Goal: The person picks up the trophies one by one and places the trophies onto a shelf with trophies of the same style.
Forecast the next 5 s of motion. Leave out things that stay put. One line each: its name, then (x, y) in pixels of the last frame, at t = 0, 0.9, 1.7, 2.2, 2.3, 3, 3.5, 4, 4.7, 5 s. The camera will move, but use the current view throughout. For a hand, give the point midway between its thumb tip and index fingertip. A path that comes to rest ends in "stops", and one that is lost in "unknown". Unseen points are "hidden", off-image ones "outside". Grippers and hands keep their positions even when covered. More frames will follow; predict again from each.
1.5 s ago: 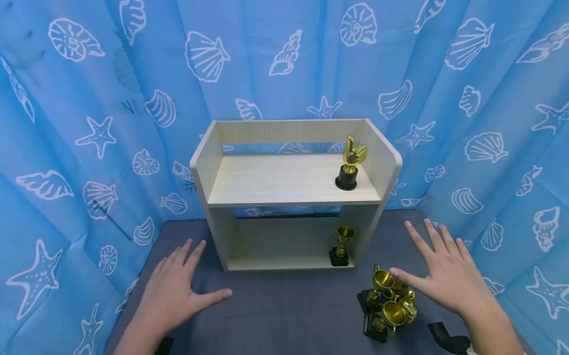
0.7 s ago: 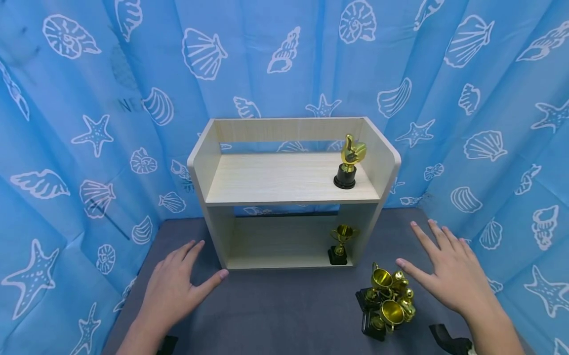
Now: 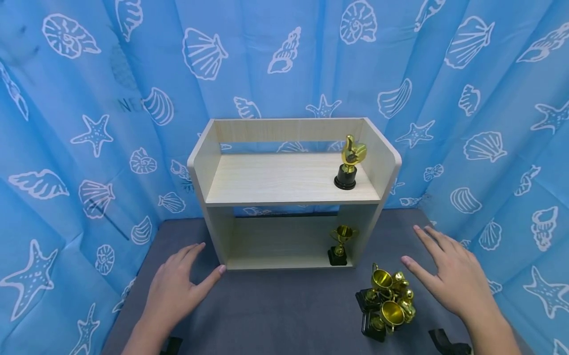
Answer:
left hand: (219, 256) (217, 250) (218, 247) (218, 243) (218, 242) (216, 234) (215, 228) (215, 221) (214, 214) (213, 209)
right hand: (414, 242) (413, 249) (413, 254) (413, 257) (414, 259) (407, 262) (405, 267) (406, 270) (408, 272) (408, 275)

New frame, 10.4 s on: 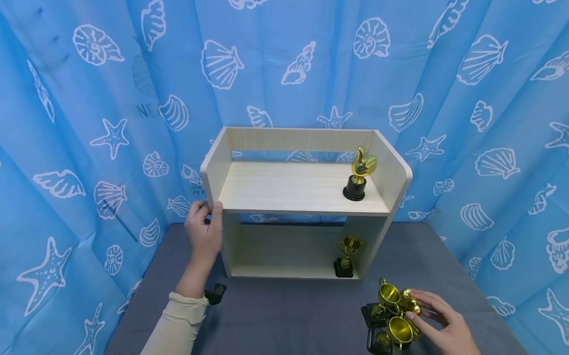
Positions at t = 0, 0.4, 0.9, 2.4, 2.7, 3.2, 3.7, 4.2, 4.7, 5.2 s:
right hand: (412, 299) (415, 298) (419, 304) (421, 320) (422, 321) (423, 323) (424, 321) (428, 321) (428, 317) (431, 315)

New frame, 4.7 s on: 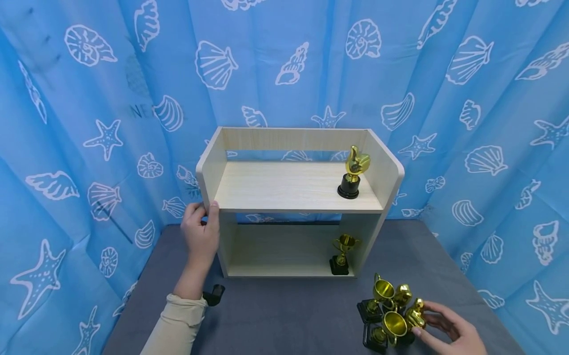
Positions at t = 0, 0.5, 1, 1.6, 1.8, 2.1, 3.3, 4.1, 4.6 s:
gold thumbs-up trophy with black base: (413, 321) (415, 319) (415, 317) (418, 317) (419, 316) (421, 316) (427, 315) (430, 312) (431, 311)
right hand: (422, 311) (425, 309) (424, 306) (429, 304) (431, 304) unknown

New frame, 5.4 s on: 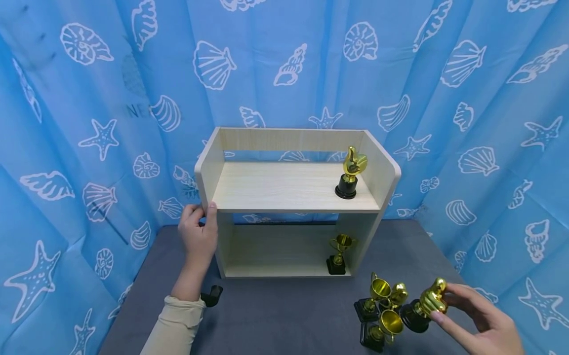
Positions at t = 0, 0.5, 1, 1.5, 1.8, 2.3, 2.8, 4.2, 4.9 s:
gold thumbs-up trophy with black base: (425, 306) (424, 304) (424, 300) (422, 296) (419, 291) (416, 288) (411, 284) (396, 271) (393, 268)
right hand: (443, 295) (442, 294) (443, 290) (440, 288) (436, 284) (433, 282) (428, 278) (416, 266) (413, 264)

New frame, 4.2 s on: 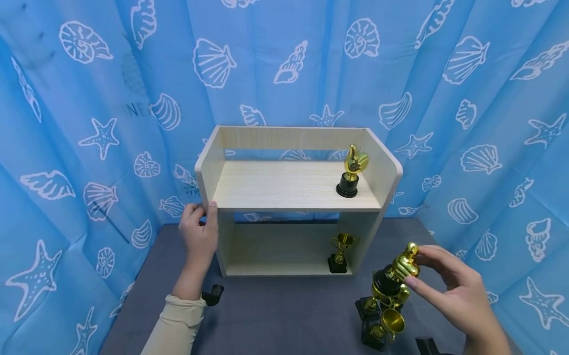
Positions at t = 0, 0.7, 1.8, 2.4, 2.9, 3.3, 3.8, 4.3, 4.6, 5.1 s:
gold thumbs-up trophy with black base: (397, 270) (394, 267) (392, 259) (383, 253) (381, 249) (379, 244) (375, 235) (373, 229) (369, 225) (363, 220)
right hand: (418, 266) (414, 263) (410, 252) (401, 247) (398, 241) (396, 236) (393, 228) (393, 222) (390, 216) (386, 211)

